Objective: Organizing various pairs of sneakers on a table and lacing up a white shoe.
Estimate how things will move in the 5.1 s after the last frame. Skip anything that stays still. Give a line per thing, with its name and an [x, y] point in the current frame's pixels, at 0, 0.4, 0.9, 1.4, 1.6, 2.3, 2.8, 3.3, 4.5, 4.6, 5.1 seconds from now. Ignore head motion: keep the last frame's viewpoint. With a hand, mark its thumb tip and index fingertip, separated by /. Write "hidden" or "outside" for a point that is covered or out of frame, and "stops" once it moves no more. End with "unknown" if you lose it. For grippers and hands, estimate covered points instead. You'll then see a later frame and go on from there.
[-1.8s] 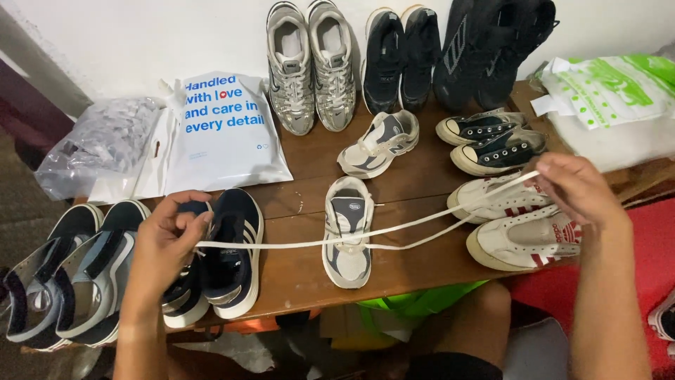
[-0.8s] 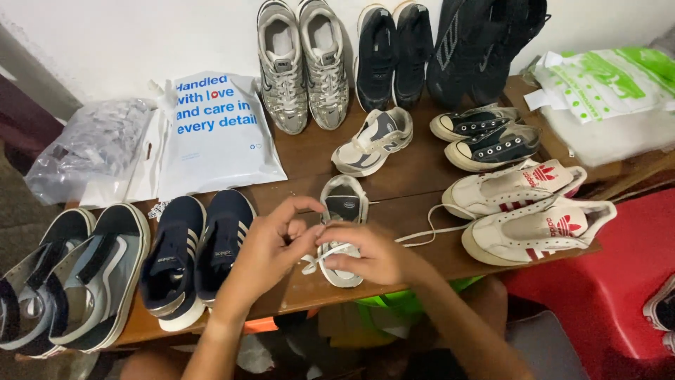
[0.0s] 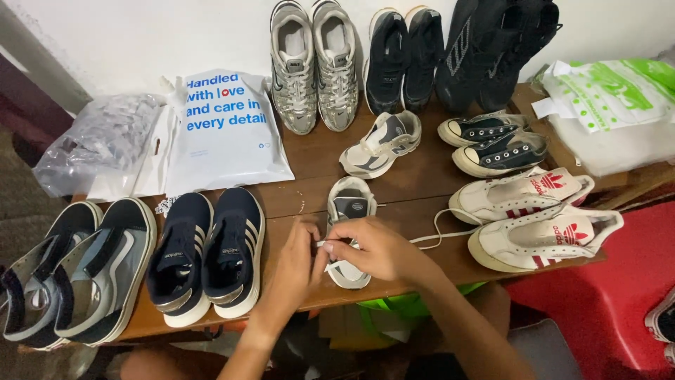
white shoelace: [337, 258] [337, 254] [338, 250] [365, 237] [369, 238] [372, 244] [370, 246] [404, 242] stops
left hand: [326, 243]/[319, 243] [320, 240]/[319, 242] [319, 242]/[320, 239] [315, 241]/[316, 240] [317, 246]/[317, 244] [308, 243]/[309, 234] [325, 250]/[323, 244] [328, 252]/[323, 248] [331, 251]/[314, 242] [330, 253]/[314, 243] [334, 249]/[321, 243]
right hand: [327, 245]/[336, 261] [327, 238]/[349, 252] [335, 240]/[356, 255] [393, 234]/[407, 249] [415, 229]/[428, 245] [427, 241]/[430, 246] [384, 233]/[378, 227] [350, 241]/[346, 237] [351, 247]/[345, 246] [350, 247]/[344, 247] [350, 243]/[340, 243]

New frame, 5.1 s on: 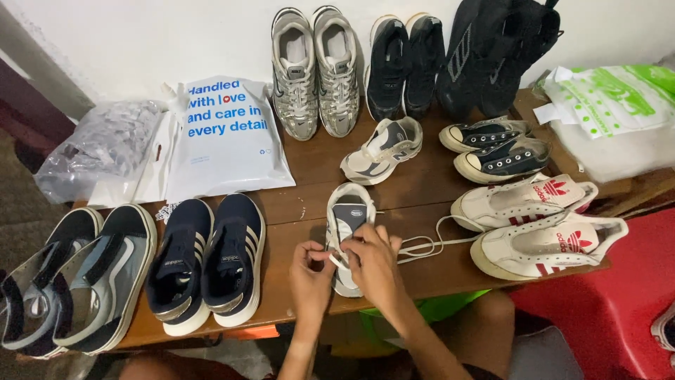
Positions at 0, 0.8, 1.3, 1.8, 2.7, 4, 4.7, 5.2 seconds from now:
white shoelace: [408, 249] [423, 247] [414, 250] [413, 250] [415, 248] [377, 253] stops
left hand: [335, 256]/[322, 250] [338, 256]/[326, 249] [336, 254]/[322, 253] [338, 259]/[332, 259] [336, 266]/[334, 259] [339, 262]/[333, 260] [335, 262]/[331, 260] [332, 199]/[336, 197]
right hand: [351, 251]/[341, 250] [351, 242]/[358, 257] [348, 249]/[351, 258] [352, 248]/[359, 258] [358, 239]/[360, 248] [356, 193]/[351, 197] [358, 171]/[349, 163] [357, 210]/[359, 205]

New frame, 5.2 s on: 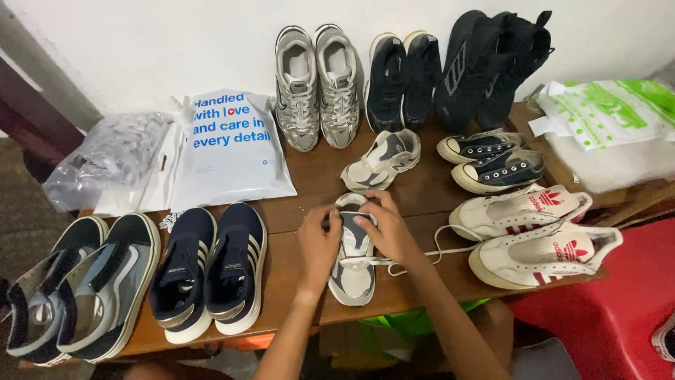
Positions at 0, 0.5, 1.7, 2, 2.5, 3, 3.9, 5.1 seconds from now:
left hand: [333, 208]/[336, 206] [331, 206]/[344, 208] [321, 223]/[327, 195] [319, 212]/[323, 209] [322, 190]/[327, 188] [324, 193]/[323, 186] [312, 183]/[314, 183] [308, 196]/[309, 195]
right hand: [357, 219]/[359, 214] [353, 219]/[352, 213] [385, 224]/[376, 203] [381, 225]/[374, 216] [395, 190]/[395, 179] [384, 195]/[385, 186] [356, 204]/[354, 190] [390, 195]/[393, 188]

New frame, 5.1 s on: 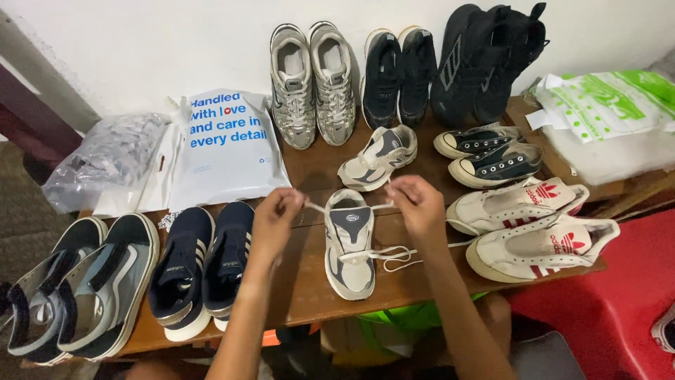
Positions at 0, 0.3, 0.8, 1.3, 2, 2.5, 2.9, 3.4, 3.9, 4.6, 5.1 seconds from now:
white shoelace: [377, 253] [367, 255] [351, 256] [354, 253] [369, 251] [368, 254] [366, 251] stops
left hand: [303, 195]/[304, 194] [341, 245]/[344, 244] [337, 250]/[341, 253] [335, 247]/[340, 245] [346, 191]/[342, 185] [347, 190]/[340, 183] [336, 221]/[340, 201] [336, 218]/[343, 199] [351, 190]/[350, 183] [346, 190]/[351, 184] [330, 216]/[333, 194]
right hand: [385, 192]/[387, 185] [370, 232]/[371, 221] [357, 253]/[352, 251] [354, 225]/[347, 218] [358, 181]/[356, 173] [344, 202]/[341, 186] [347, 194]/[346, 190] [365, 179]/[366, 179] [349, 184]/[349, 178] [349, 182]/[348, 174] [404, 176]/[404, 173]

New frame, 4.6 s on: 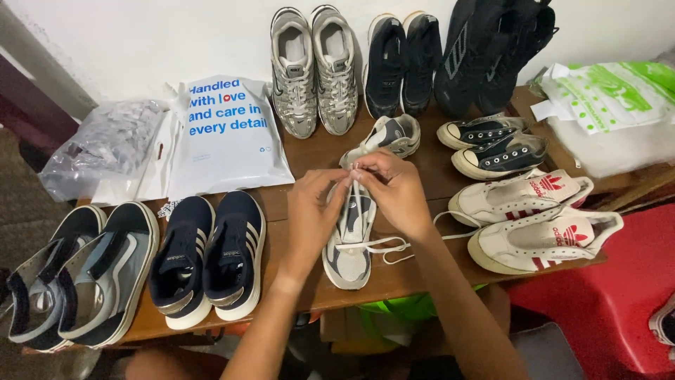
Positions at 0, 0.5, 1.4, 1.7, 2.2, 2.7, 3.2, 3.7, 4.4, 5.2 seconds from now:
white shoelace: [367, 243] [368, 240] [364, 241] [368, 239] [369, 242] [357, 238] [360, 239] [393, 207] [425, 158] [355, 202]
left hand: [349, 181]/[354, 175] [332, 207]/[335, 185] [353, 179]/[355, 171] [354, 194]/[354, 187] [375, 267]/[338, 235] [330, 260]/[310, 215] [339, 256]/[315, 216] [326, 258]/[312, 216] [361, 222]/[349, 174] [327, 200]/[334, 209]
right hand: [352, 172]/[351, 165] [408, 167]/[408, 164] [349, 170]/[348, 164] [350, 176]/[351, 170] [362, 168]/[362, 168] [392, 171]/[393, 175] [426, 167]/[428, 174] [540, 116]/[539, 116] [530, 45]/[521, 42] [413, 168]/[406, 163]

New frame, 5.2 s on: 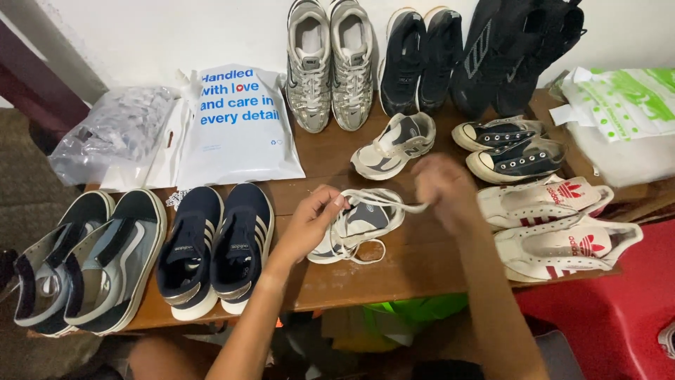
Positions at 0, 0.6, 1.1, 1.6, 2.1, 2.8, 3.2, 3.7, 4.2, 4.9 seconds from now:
small white and gray sneaker: [356, 225] [356, 225] [356, 221] [356, 214] [352, 219] [358, 211] [361, 212] [361, 214] [353, 213] [343, 225]
white shoelace: [369, 201] [352, 231] [346, 225] [378, 197] [408, 178] [406, 176] [413, 171] [411, 175] [364, 189] [352, 195]
left hand: [341, 197]/[347, 206] [341, 210]/[344, 188] [339, 257]/[319, 219] [332, 251]/[321, 221] [333, 252]/[320, 219] [357, 238]/[339, 203] [356, 236]/[341, 207] [354, 237]/[340, 207] [358, 251]/[328, 217] [344, 229]/[314, 201]
right hand: [430, 168]/[422, 163] [347, 211]/[349, 225] [345, 211]/[344, 221] [401, 173]/[393, 184] [456, 134]/[445, 143] [456, 133]/[445, 144] [466, 125]/[458, 138] [463, 132]/[453, 143] [382, 174]/[375, 181] [366, 174]/[360, 182]

